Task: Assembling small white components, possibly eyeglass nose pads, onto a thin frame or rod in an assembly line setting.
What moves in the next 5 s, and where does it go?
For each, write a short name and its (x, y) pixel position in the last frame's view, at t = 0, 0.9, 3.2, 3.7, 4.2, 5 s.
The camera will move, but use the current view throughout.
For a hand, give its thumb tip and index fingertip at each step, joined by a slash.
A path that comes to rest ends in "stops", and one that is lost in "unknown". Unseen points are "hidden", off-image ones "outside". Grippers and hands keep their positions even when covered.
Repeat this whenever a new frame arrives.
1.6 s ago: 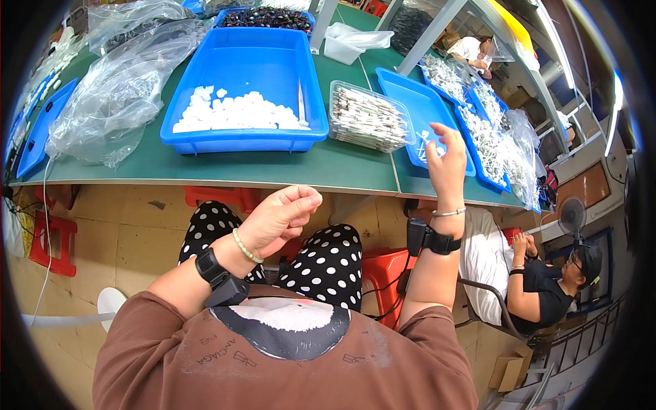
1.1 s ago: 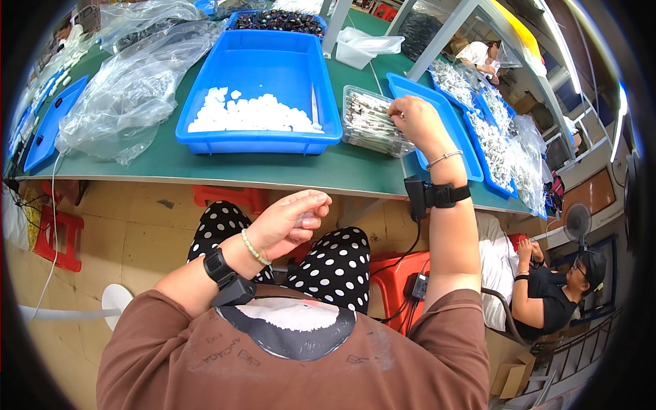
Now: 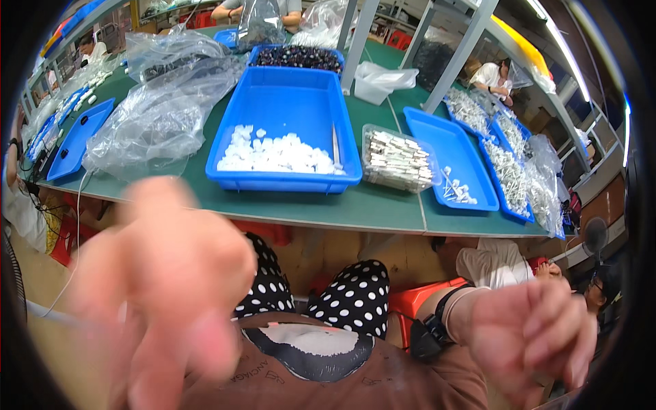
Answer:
thin metal-framed eyeglasses: hidden (361, 233) (321, 136) (297, 138) (296, 148) (301, 145)
left hand: (214, 359)/(217, 279) (270, 215)/(277, 183) (269, 147)/(277, 141) (263, 140)/(267, 136) (272, 139)/(276, 142) (271, 138)/(277, 139)
right hand: (534, 377)/(554, 355) (479, 246)/(487, 227) unknown

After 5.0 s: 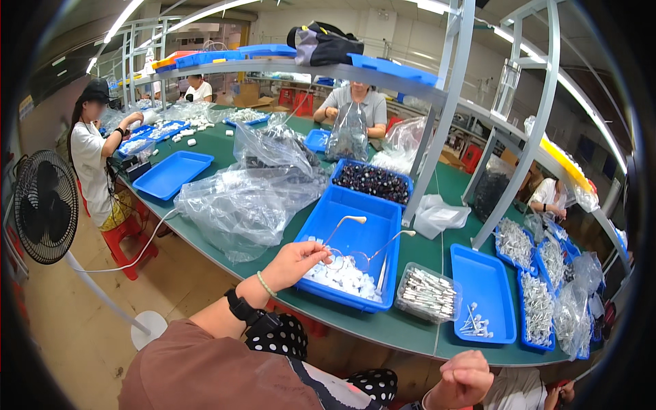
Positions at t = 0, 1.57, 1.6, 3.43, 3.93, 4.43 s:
thin metal-framed eyeglasses: (348, 255) (349, 264) (351, 264) (352, 269) stops
left hand: (321, 255)/(326, 255) (304, 228)/(312, 211) (300, 218)/(308, 202) unknown
right hand: (447, 367)/(457, 365) (390, 257)/(395, 241) (388, 256)/(395, 239) unknown

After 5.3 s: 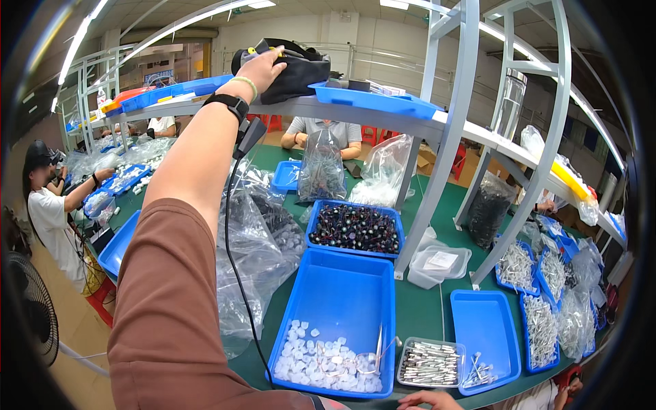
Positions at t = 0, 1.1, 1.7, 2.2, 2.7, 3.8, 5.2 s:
black fabric handbag: (285, 72) (287, 71) (285, 75) (289, 71) (288, 69) (137, 173) (240, 323)
left hand: (283, 61)/(281, 49) (283, 65)/(281, 49) (238, 81)/(234, 72) (297, 62)/(275, 66) (292, 61)/(282, 48) (88, 158)/(89, 132) (182, 350)/(184, 343)
right hand: outside/(404, 406) (387, 408)/(384, 402) (394, 409)/(389, 408) (397, 401)/(392, 402) (397, 397)/(393, 397) (400, 397)/(399, 394) (274, 371)/(265, 357)

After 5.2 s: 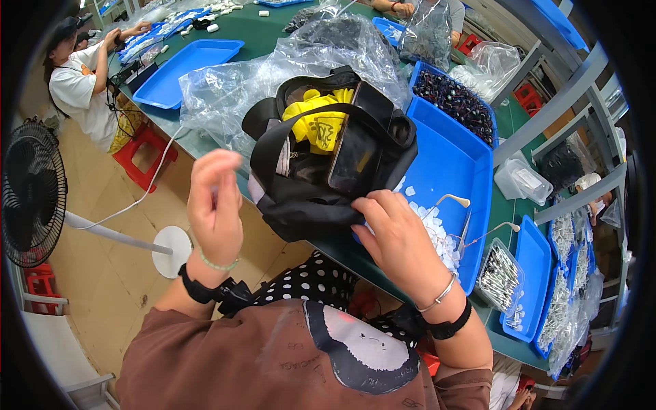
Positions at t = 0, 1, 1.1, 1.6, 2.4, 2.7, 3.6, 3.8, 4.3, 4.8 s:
dark smartphone: (361, 138) (360, 108) (372, 97) (359, 103) stops
left hand: (240, 183)/(249, 171) (336, 146)/(317, 134) (329, 123)/(316, 109) (331, 148)/(330, 134) (342, 199)/(341, 174) (336, 188)/(337, 171) (322, 172)/(325, 161) (326, 166)/(328, 161) (329, 174)/(330, 169) (339, 168)/(346, 169)
right hand: (364, 232)/(363, 208) (358, 245)/(360, 215) (356, 243)/(360, 212) (348, 246)/(363, 221) (346, 250)/(358, 218) (346, 248)/(360, 217) (333, 220)/(356, 209) (333, 218)/(356, 214) (335, 222)/(357, 217) (360, 196)/(375, 180)

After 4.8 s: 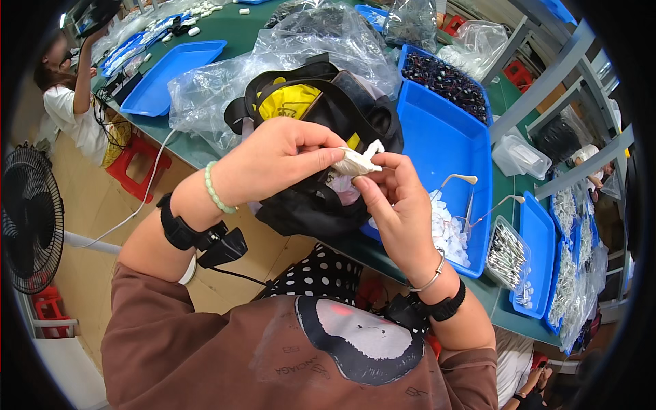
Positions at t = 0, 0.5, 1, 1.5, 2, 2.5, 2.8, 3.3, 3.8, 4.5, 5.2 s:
white tissue: (357, 161) (350, 159) (346, 145) (365, 179) (344, 170) (331, 151) (329, 170) (330, 174) (334, 197) (331, 243) (327, 355)
left hand: (336, 157)/(342, 157) (312, 129)/(306, 139) (318, 110)/(334, 117) (332, 117)/(349, 112) (321, 143)/(326, 135) (290, 111)/(303, 104) (299, 115)/(319, 107) (277, 99)/(295, 76) (293, 173)/(302, 171) (349, 266)/(338, 239) (292, 352)/(272, 334)
right hand: (359, 184)/(373, 166) (389, 171)/(379, 179) (388, 154)/(386, 129) (401, 156)/(391, 154) (400, 156)/(389, 151) (350, 188)/(354, 170) (369, 197)/(353, 180) (355, 205)/(342, 203) (381, 239)/(375, 213) (355, 250)/(360, 241) (386, 365)/(376, 363)

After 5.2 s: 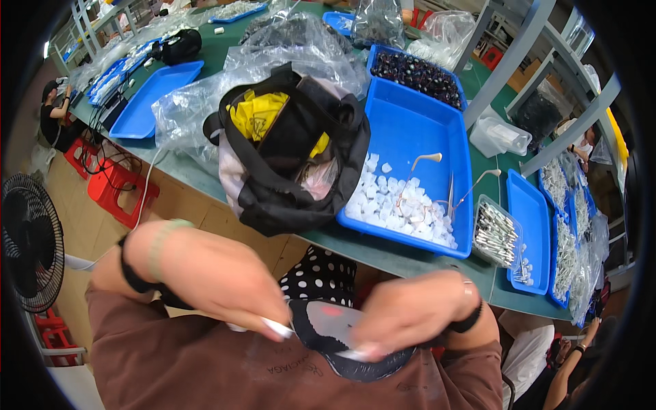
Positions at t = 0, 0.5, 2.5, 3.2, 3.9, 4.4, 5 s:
black fabric handbag: (290, 151) (290, 139) (310, 145) (307, 146) (238, 94) outside outside
white tissue: (313, 341) (338, 178) (342, 190) (338, 180) (483, 285) (493, 286) (495, 282)
left hand: (275, 338)/(258, 325) (322, 199)/(321, 173) (327, 200)/(286, 162) (333, 193)/(297, 160) (181, 71)/(196, 49) unknown
right hand: (373, 348)/(365, 348) (336, 191)/(333, 167) (340, 197)/(341, 179) (340, 187)/(338, 164) (468, 287)/(456, 280) (486, 295)/(478, 287) (486, 292)/(482, 281)

